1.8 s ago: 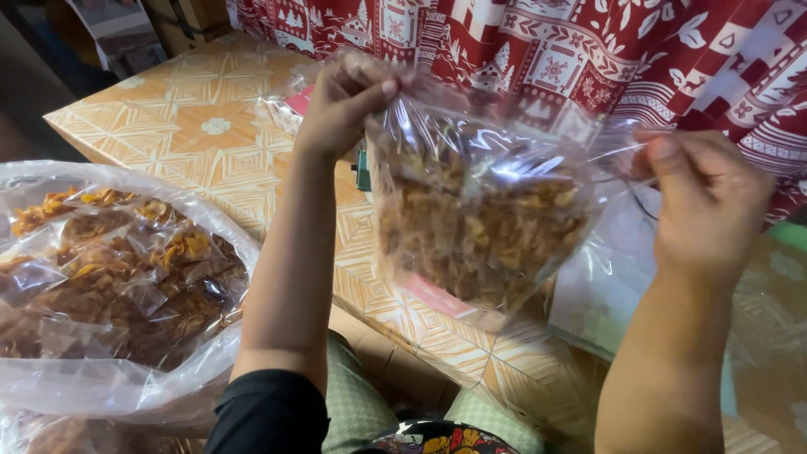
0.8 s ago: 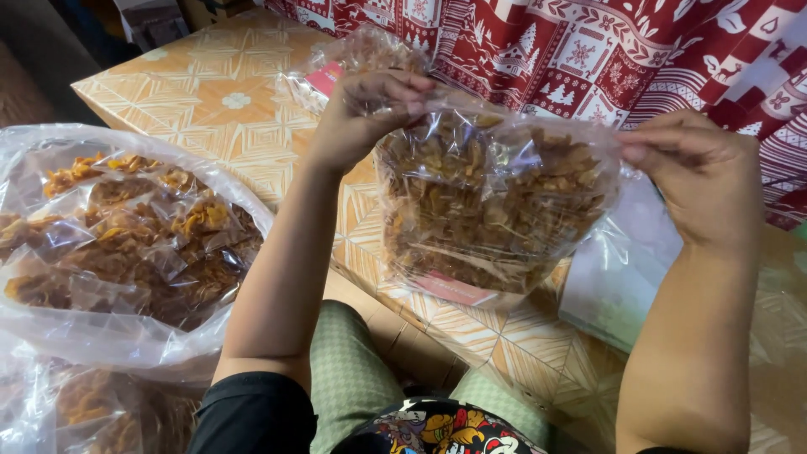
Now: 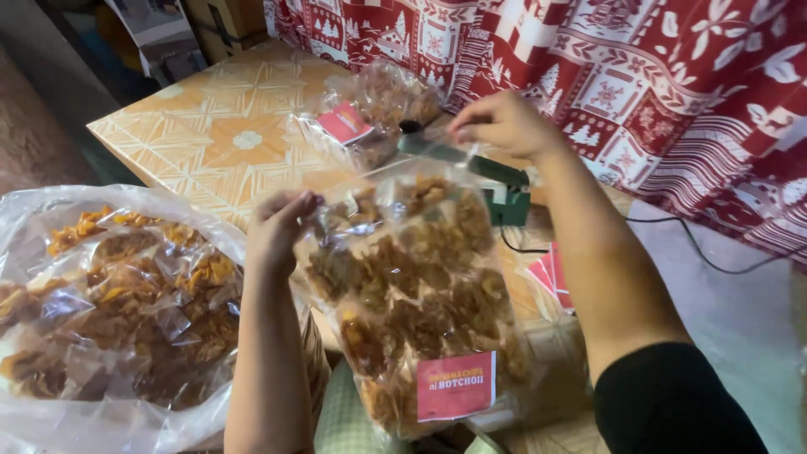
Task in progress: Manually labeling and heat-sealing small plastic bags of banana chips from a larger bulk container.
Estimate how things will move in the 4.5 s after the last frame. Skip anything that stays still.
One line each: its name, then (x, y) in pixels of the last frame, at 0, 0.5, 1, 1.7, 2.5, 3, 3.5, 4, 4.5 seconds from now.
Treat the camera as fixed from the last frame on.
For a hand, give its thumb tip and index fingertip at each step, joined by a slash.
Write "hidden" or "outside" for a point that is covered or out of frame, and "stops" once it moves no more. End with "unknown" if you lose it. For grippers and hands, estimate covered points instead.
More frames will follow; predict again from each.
large labeled bag of banana chip packets: (414, 303) (366, 250) (391, 241) (414, 241) (416, 228) (422, 223) (422, 223) (422, 223) (425, 229)
green heat sealer: (485, 183) (485, 183) (485, 183) (485, 183) (441, 130) (438, 133) (438, 128) (440, 134) (450, 142)
left hand: (308, 194)/(310, 198) (276, 202)/(275, 207) (331, 187)/(328, 191) (375, 156)/(375, 162) (379, 150)/(376, 153) (378, 133)/(369, 129) (413, 112)/(412, 109) (409, 105)/(407, 95) (407, 107)/(402, 95)
right hand: (457, 136)/(452, 130) (372, 146)/(364, 144) (432, 159)/(427, 160) (480, 156)/(474, 159) (483, 148)/(480, 154) (476, 144)/(475, 151) (473, 138)/(476, 147) (479, 134)/(475, 140) (462, 199)/(466, 199)

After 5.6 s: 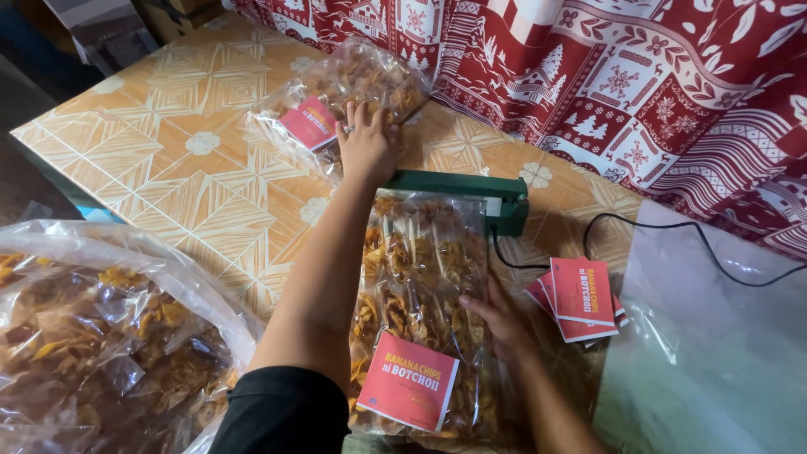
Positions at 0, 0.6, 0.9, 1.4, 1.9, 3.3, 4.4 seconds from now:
large labeled bag of banana chip packets: (422, 315) (405, 325) (419, 351) (465, 365) (369, 281) (344, 95) (340, 84)
left hand: (395, 128)/(387, 113) (356, 301)/(328, 279) (362, 339)/(345, 321) outside/(349, 361) outside/(302, 436) (299, 115)/(241, 135) (319, 184)/(271, 177)
right hand: (455, 298)/(480, 261) (463, 310)/(472, 283) (474, 332)/(484, 299) (517, 370)/(511, 335) (472, 313)/(457, 298) (374, 289)/(372, 256) (393, 316)/(390, 285)

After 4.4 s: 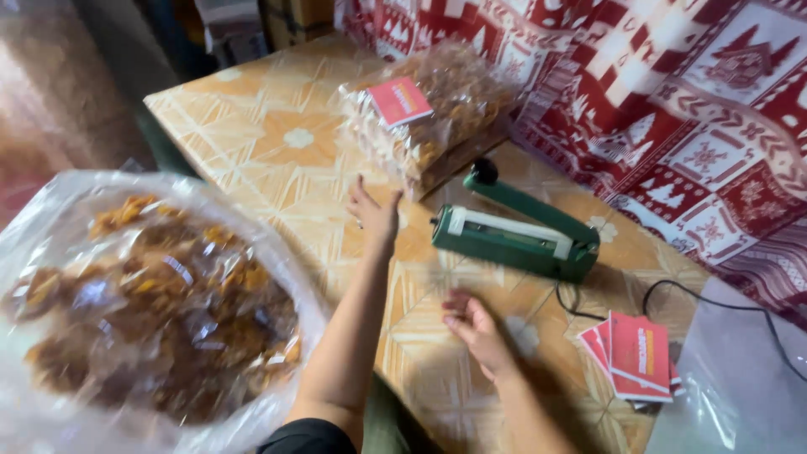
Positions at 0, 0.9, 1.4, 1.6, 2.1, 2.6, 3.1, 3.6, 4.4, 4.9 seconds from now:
clear plastic bag: (744, 378) (744, 378) (744, 378) (744, 378) (639, 387) (513, 362) (483, 399) (485, 390) (492, 407) (527, 420)
left hand: (399, 190)/(357, 176) (271, 330)/(222, 307) (319, 293)/(275, 274) (447, 331)/(421, 294) (569, 395)/(558, 358) (419, 364)/(422, 335) (476, 438)/(441, 377) (465, 442)/(450, 379) (551, 411)/(539, 414) (604, 410)/(606, 399)
right hand: (447, 322)/(447, 293) (438, 388)/(440, 366) (559, 386)/(572, 368) (744, 437)/(787, 436) outside (612, 396)/(592, 387) (502, 444)/(522, 406) (484, 443)/(489, 424) (549, 438)/(558, 439) outside

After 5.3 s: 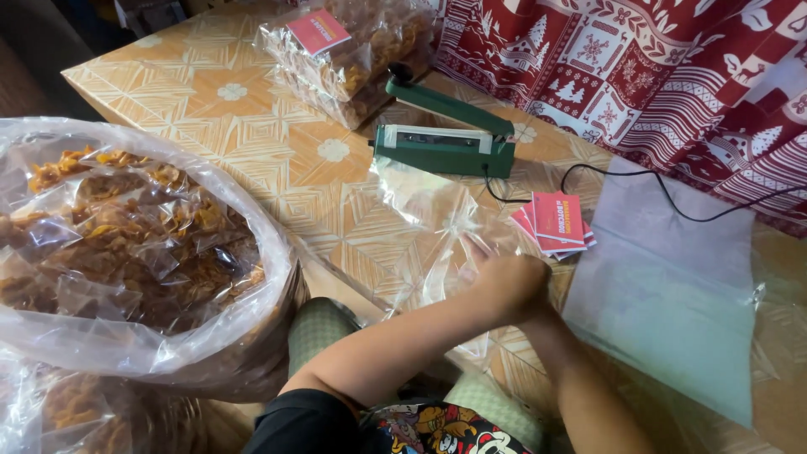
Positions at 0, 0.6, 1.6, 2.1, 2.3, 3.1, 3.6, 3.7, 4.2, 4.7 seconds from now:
clear plastic bag: (448, 246) (464, 270) (447, 233) (435, 212) stops
bunch of small banana chip packets: hidden hidden hidden hidden hidden (213, 279) (290, 187) (369, 203) (450, 254) (437, 251)
left hand: (537, 280)/(530, 282) (638, 387)/(631, 386) (340, 156)/(325, 149) (210, 181)/(174, 166) (260, 254)/(217, 240) (218, 270)/(216, 268) (260, 190)/(258, 189) (332, 193)/(330, 195) (424, 237)/(428, 230) (453, 220)/(453, 215)
right hand: (487, 268)/(483, 266) (409, 259)/(407, 211) (532, 285)/(565, 233) (437, 264)/(446, 237) (407, 275)/(408, 251) (408, 268)/(406, 254) (391, 268)/(407, 221) (409, 258)/(403, 224) (543, 235)/(526, 225) (465, 269)/(464, 234)

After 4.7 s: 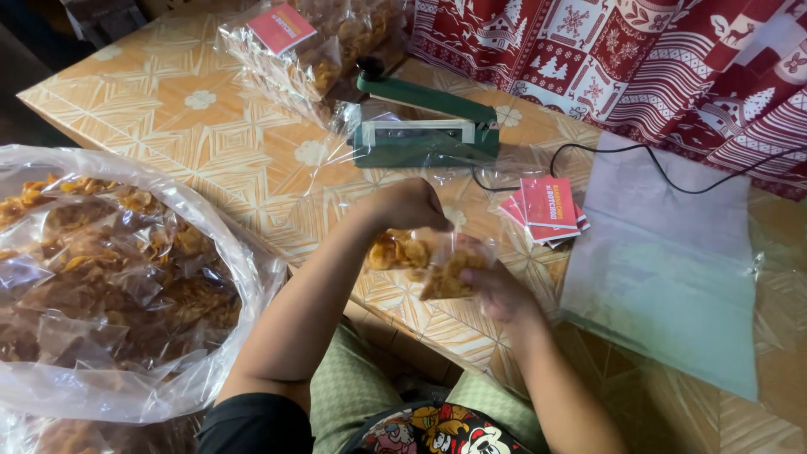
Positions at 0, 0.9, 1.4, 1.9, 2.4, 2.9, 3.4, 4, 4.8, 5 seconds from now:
clear plastic bag: (435, 202) (435, 202) (430, 204) (419, 203) (410, 206) (409, 221) (437, 259) (471, 298) (478, 308) (473, 301)
bunch of small banana chip packets: (429, 259) (585, 235) (633, 257) (619, 251) (542, 264) (478, 262) (447, 240) (450, 231) (453, 224) (447, 218)
left hand: (442, 226)/(442, 220) (494, 237)/(484, 206) (545, 259)/(518, 237) (474, 254)/(475, 243) (448, 282)/(455, 252) (428, 278)/(464, 217) (538, 377)/(553, 341) outside/(561, 422) (445, 355)/(423, 318) (449, 362)/(427, 333)
right hand: (459, 276)/(456, 237) (643, 264)/(607, 210) (684, 299)/(654, 242) (671, 284)/(639, 232) (601, 264)/(559, 231) (494, 256)/(485, 255) (441, 249)/(452, 227) (430, 256)/(458, 221) (434, 235)/(465, 208) (426, 236)/(457, 207)

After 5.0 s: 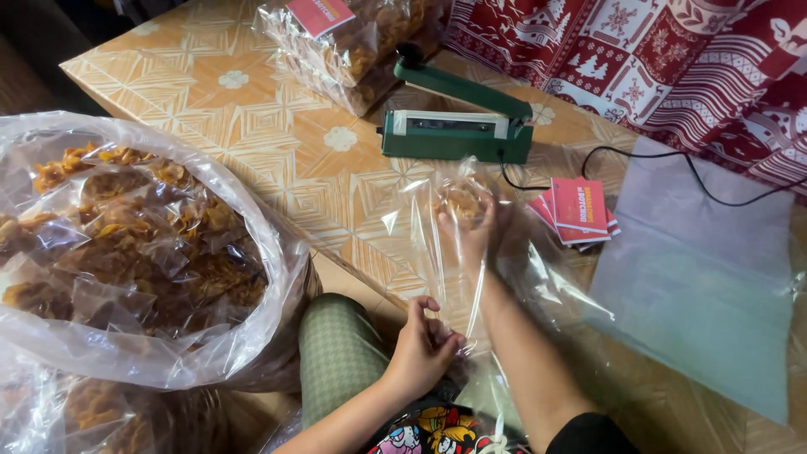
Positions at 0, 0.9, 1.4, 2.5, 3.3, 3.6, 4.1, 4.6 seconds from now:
clear plastic bag: (485, 284) (468, 253) (479, 264) (480, 256) stops
bunch of small banana chip packets: (464, 202) (451, 185) (451, 183) (438, 181) stops
pair of small banana chip packets: hidden hidden hidden hidden (376, 210) (448, 223) (469, 243) (472, 233)
left hand: (457, 342)/(437, 312) (396, 255)/(360, 223) (458, 212)/(435, 198) (232, 230)/(189, 192) (356, 257)/(351, 206) (395, 232)/(397, 190) (461, 267)/(480, 214) (460, 292)/(494, 249)
right hand: (442, 220)/(474, 193) (428, 202)/(473, 176) (491, 293)/(508, 233) (437, 264)/(428, 243) (472, 206)/(420, 203) (514, 222)/(499, 219) (522, 257)/(478, 242) (494, 278)/(505, 220)

